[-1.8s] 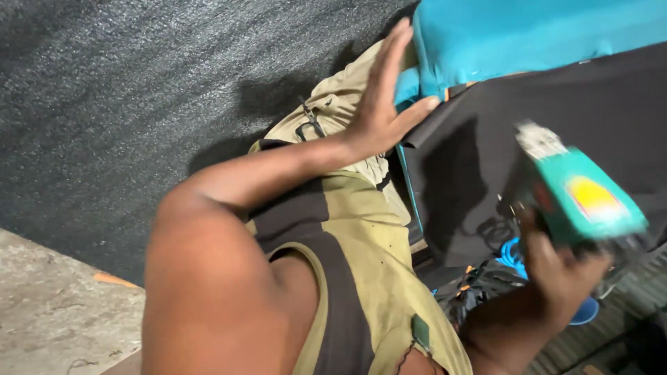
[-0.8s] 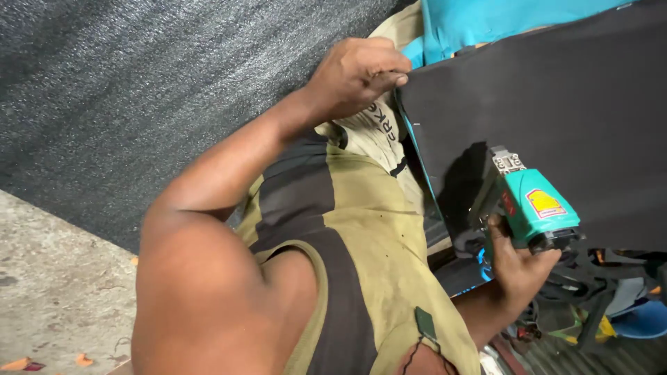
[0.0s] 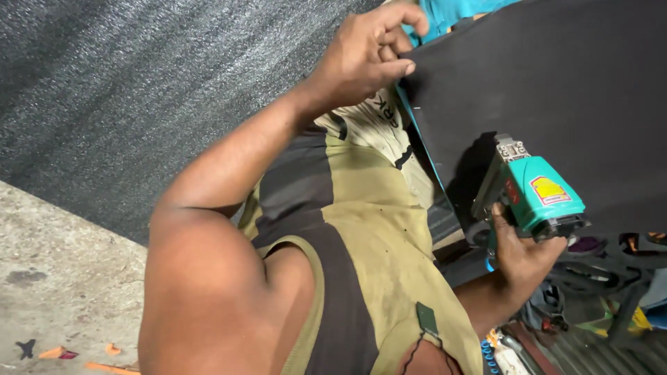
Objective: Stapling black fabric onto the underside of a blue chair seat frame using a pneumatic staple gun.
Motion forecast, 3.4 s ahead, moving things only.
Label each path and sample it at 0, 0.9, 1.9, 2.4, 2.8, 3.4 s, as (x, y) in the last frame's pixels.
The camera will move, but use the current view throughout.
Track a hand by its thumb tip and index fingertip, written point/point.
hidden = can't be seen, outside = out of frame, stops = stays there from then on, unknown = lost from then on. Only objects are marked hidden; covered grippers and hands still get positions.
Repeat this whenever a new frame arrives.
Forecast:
teal pneumatic staple gun: (537, 194) (477, 143) (522, 133) (485, 166) (457, 144) (448, 123)
black fabric sheet: (552, 115) (571, 111) (565, 115) (556, 123) (563, 116) (603, 108)
left hand: (412, 70)/(413, 48) (427, 58)/(421, 34) (409, 85)/(406, 58) (406, 108)/(417, 91) (408, 101)/(426, 90) (412, 98)/(433, 85)
right hand: (497, 212)/(528, 195) (479, 182)/(499, 132) (495, 167)/(509, 147) (485, 193)/(500, 164) (474, 179)/(481, 139) (462, 161)/(478, 125)

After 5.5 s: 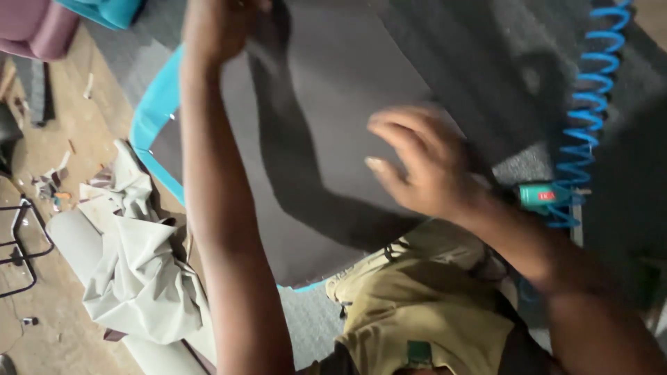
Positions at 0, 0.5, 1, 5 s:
right hand: (378, 151)/(386, 115) (269, 45)/outside outside unknown

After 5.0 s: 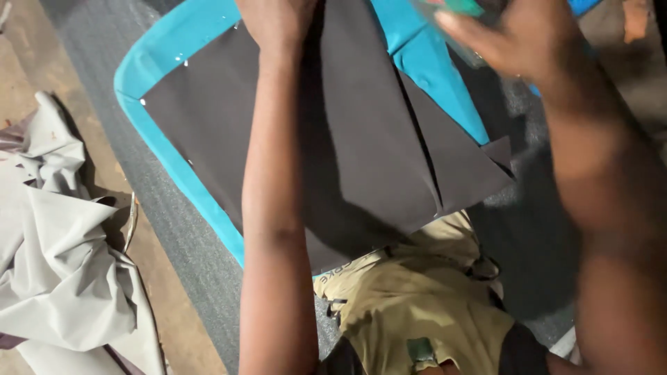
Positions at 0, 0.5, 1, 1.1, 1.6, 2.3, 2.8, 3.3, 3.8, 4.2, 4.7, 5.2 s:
teal pneumatic staple gun: hidden hidden (562, 117) (574, 126) (660, 138) (660, 138) (660, 138) (660, 138) (660, 138) (552, 152) (511, 14) (424, 3)
black fabric sheet: hidden hidden (339, 115) (349, 110) (360, 117) (354, 123) (357, 122) (355, 123) (347, 95) (351, 111) (324, 112) (327, 109)

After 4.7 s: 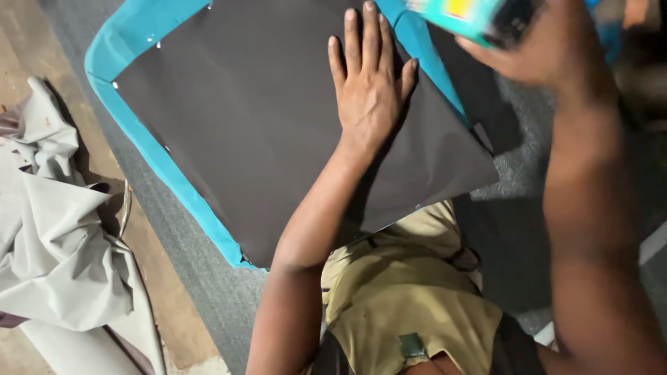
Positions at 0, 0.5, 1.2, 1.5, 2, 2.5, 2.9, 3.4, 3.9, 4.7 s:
teal pneumatic staple gun: (479, 17) (391, 5) (513, 46) (554, 60) (551, 168) (551, 168) (551, 168) (551, 168) (520, 156) (486, 120)
black fabric sheet: (292, 115) (295, 112) (288, 107) (303, 102) (316, 96) (333, 96) (330, 96) (337, 87) (306, 99) (282, 100)
left hand: (412, 61)/(379, 14) (416, 58)/(390, 17) (408, 63)/(397, 35) (398, 81)/(391, 50) (421, 84)/(439, 59) (417, 100)/(429, 90) (449, 110)/(427, 77) (453, 139)/(446, 96) (457, 140)/(448, 104) (470, 147)/(455, 121)
right hand: (481, 31)/outside (429, 32)/(432, 16) unknown

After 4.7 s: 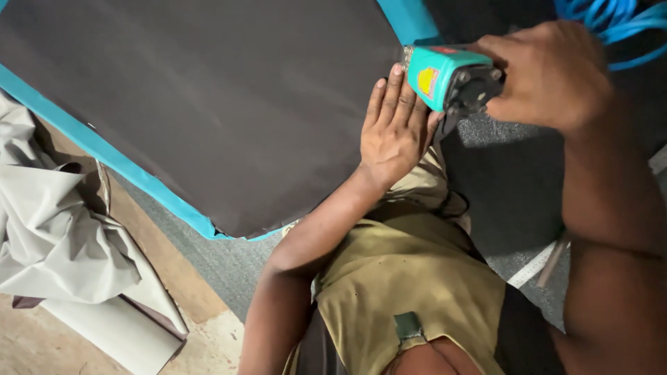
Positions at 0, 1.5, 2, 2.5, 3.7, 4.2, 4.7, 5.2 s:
teal pneumatic staple gun: (450, 79) (620, 131) (620, 131) (620, 131) (620, 131) (620, 131) (501, 123) (507, 161)
black fabric sheet: (219, 89) (318, 48) (328, 57) (314, 63) (297, 74) (270, 61) (262, 76) (269, 88)
left hand: (440, 110)/(421, 82) (454, 126)/(466, 120) (462, 131)/(465, 116) (461, 134)/(462, 125) (467, 124)/(500, 97) (411, 161)/(423, 140) (421, 160)/(428, 137) (430, 161)/(435, 136)
right hand: (493, 98)/(474, 52) (474, 152)/(496, 129) (470, 139)/(480, 117) (448, 141)/(453, 143) (436, 137)/(454, 127) (445, 133)/(464, 118) (480, 148)/(504, 123) (474, 181)/(483, 148)

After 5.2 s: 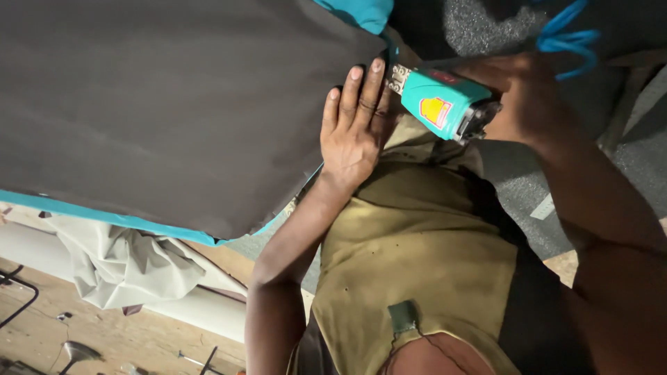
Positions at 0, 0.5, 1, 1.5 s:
teal pneumatic staple gun: (443, 102) (477, 81) (467, 74) (468, 77)
right hand: (450, 115)/(447, 71) (465, 93)/(466, 52) (478, 80)/(465, 33) (485, 84)/(466, 38)

